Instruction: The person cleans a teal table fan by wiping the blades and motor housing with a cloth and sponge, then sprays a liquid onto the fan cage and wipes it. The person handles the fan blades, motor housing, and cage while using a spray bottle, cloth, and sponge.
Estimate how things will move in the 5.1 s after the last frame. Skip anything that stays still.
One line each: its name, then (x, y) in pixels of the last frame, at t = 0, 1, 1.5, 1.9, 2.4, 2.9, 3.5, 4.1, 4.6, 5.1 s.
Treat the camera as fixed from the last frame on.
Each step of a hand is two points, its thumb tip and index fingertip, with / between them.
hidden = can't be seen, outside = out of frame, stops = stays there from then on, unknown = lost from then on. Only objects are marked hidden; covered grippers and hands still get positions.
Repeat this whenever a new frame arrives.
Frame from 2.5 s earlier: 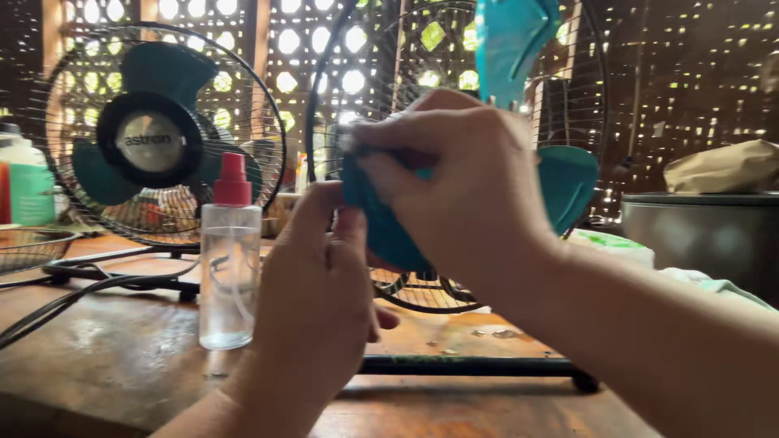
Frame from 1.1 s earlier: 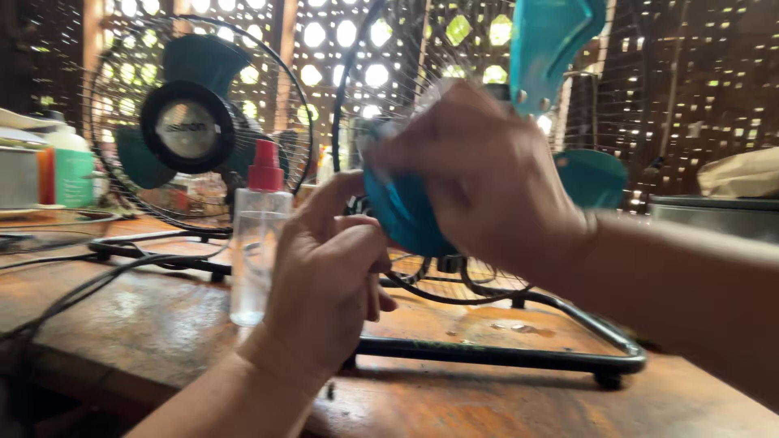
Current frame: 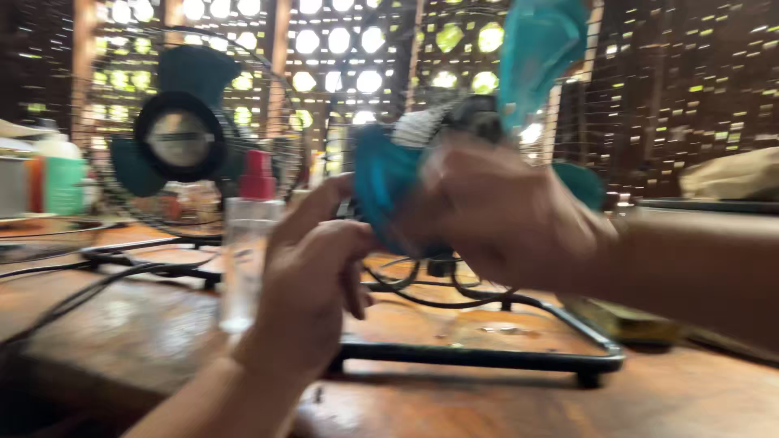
small dirty grey cloth wad: hidden (415, 273) (398, 232) (385, 198) (486, 195) (470, 195) (418, 191) (431, 157) (414, 160) (377, 229)
left hand: (358, 232)/(383, 244) (345, 229)/(375, 199) (348, 230)/(378, 213) (356, 227)/(380, 235) (376, 204)/(377, 198) (374, 204)/(377, 198) (368, 203)/(378, 195) (364, 204)/(377, 197) (364, 208)/(375, 197) (322, 166)/(365, 200)
right hand: (440, 211)/(394, 231) (437, 262)/(406, 267) (448, 250)/(411, 265) (425, 188)/(384, 199) (506, 215)/(494, 187) (488, 213)/(478, 210) (438, 209)/(418, 195) (453, 179)/(434, 168) (433, 177)/(414, 154) (410, 249)/(393, 239)

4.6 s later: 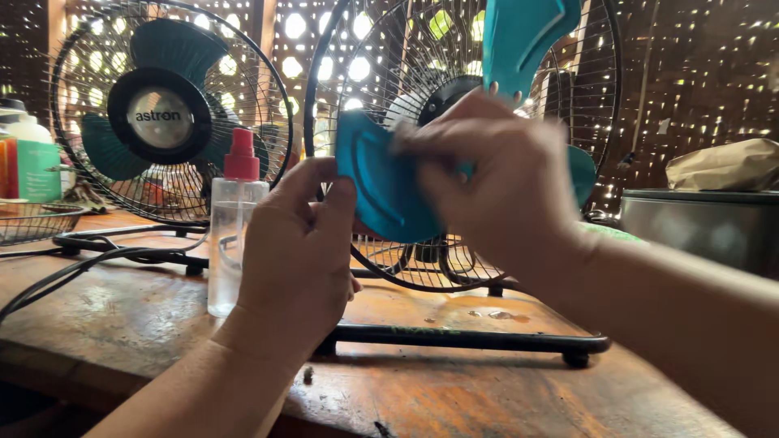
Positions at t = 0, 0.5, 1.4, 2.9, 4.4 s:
small dirty grey cloth wad: (400, 137) (362, 209) (354, 193) (390, 31) (434, 164)
left hand: (349, 188)/(360, 178) (305, 142)/(350, 181) (281, 133)/(370, 165) (423, 68)/(413, 29) (453, 176)/(414, 151)
right hand: (420, 157)/(401, 132) (396, 231)/(379, 219) (398, 197)/(357, 194) (449, 196)/(444, 220) (454, 208)/(453, 230)

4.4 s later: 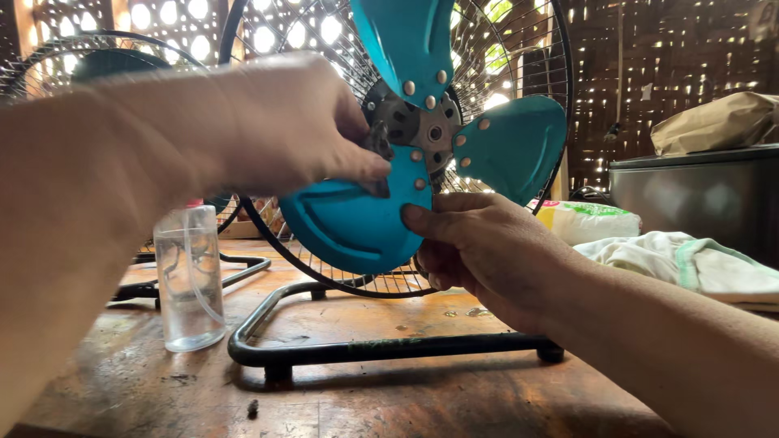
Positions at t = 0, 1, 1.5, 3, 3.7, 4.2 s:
teal three-blade fan propeller: (433, 134) (434, 133) (430, 132) (438, 134) (441, 133) (450, 131)
small dirty grey cloth wad: (377, 164) hidden hidden (248, 122) (248, 89) (255, 70)
left hand: (395, 176)/(357, 153) (408, 156)/(368, 147) (381, 171)/(351, 180) (288, 131)/(269, 112) (244, 70)/(210, 79) (249, 64)/(218, 76)
right hand: (406, 209)/(409, 232) (409, 208)/(410, 223) (420, 208)/(405, 223) (417, 201)/(405, 213) (408, 189)/(389, 199) (409, 181)/(389, 194)

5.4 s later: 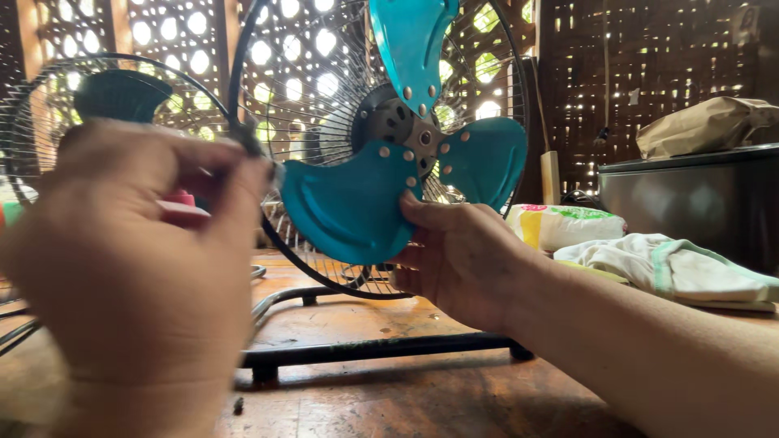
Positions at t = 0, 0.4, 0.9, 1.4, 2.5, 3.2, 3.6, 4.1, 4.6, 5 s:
teal three-blade fan propeller: (424, 137) (425, 137) (423, 136) (430, 137) (408, 144) (422, 146) stops
small dirty grey cloth wad: (256, 152) (265, 174) (281, 161) (277, 158) (218, 146) (313, 203) (324, 186) (321, 166) (284, 149) (273, 140)
left hand: (252, 163)/(223, 177) (257, 178)/(233, 188) (278, 165)/(260, 171) (309, 159)/(271, 132) (231, 139)/(197, 157) (310, 203)/(301, 209) (341, 171)/(329, 186) (339, 170)/(320, 168) (297, 148)/(243, 138) (280, 146)/(257, 151)
right hand: (404, 195)/(396, 213) (408, 190)/(401, 217) (409, 191)/(403, 216) (407, 186)/(394, 204) (379, 192)/(358, 217) (363, 160)/(362, 174) (353, 149)/(338, 176) (371, 156)/(357, 162) (372, 168)/(360, 175) (372, 178)/(354, 181)

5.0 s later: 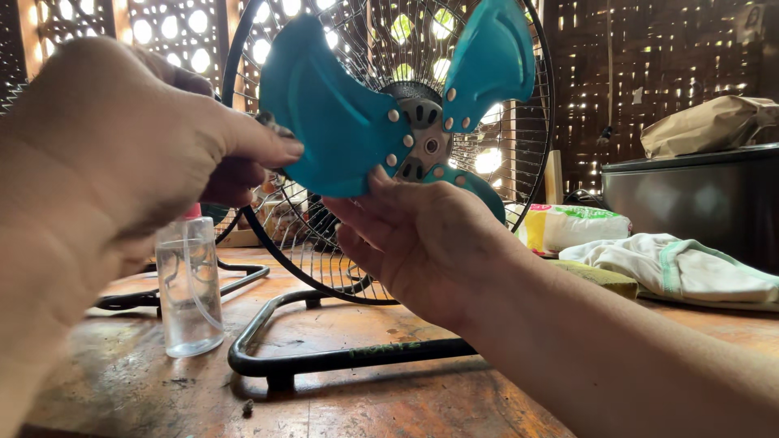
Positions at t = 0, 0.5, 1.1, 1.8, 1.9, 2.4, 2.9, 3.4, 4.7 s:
small dirty grey cloth wad: (279, 136) (274, 154) (269, 158) (263, 131) (280, 128) (424, 221) (457, 186) (429, 164) (427, 166)
left hand: (286, 143)/(262, 147) (273, 156)/(237, 142) (273, 174)/(229, 174) (271, 144)/(184, 88) (289, 142)/(221, 101) (427, 246)/(405, 219) (363, 193)/(326, 200) (368, 173)/(367, 188) (377, 169)/(359, 180)
right hand: (380, 175)/(361, 179) (386, 182)/(374, 193) (335, 207)/(325, 211) (371, 255)/(371, 253) (364, 256)/(364, 252) (469, 205)/(437, 231) (469, 183)/(467, 177) (419, 179)/(428, 184) (412, 178)/(419, 204)

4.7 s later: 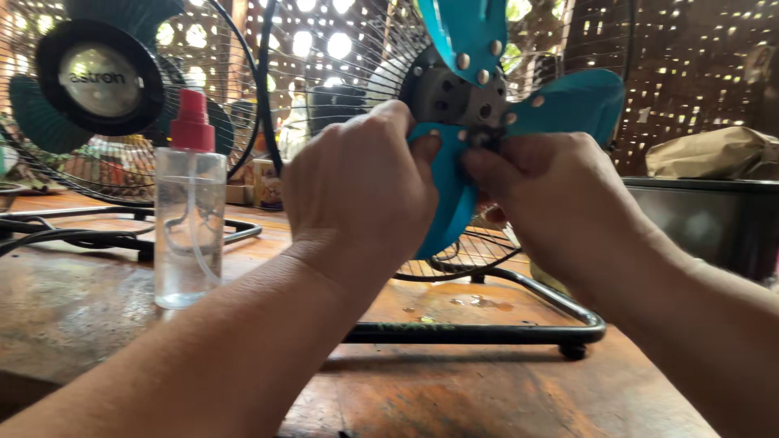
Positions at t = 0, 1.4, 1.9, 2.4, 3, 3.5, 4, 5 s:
teal three-blade fan propeller: (483, 112) (490, 113) (485, 115) (467, 104) stops
small dirty grey cloth wad: (482, 140) (458, 270) (441, 254) (482, 222) (462, 192) hidden hidden hidden
left hand: (430, 133)/(404, 143) (437, 141)/(415, 154) (408, 140)/(392, 117) (359, 158)/(338, 150) (420, 212)/(427, 137) (404, 212)/(419, 137) (407, 212)/(426, 133) (391, 203)/(425, 135)
right hand: (465, 150)/(462, 182) (441, 265)/(437, 282) (442, 245)/(432, 255) (514, 217)/(487, 219) (483, 179)/(450, 186) (438, 222)/(408, 209) (435, 216)/(409, 207) (431, 172)/(400, 172)

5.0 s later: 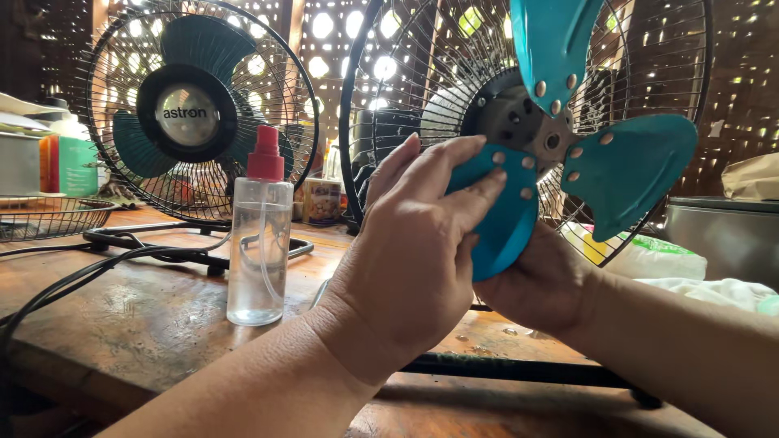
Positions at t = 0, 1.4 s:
left hand: (462, 234)/(500, 167) (487, 216)/(453, 209)
right hand: (494, 197)/(462, 198) (708, 166)/(645, 175)

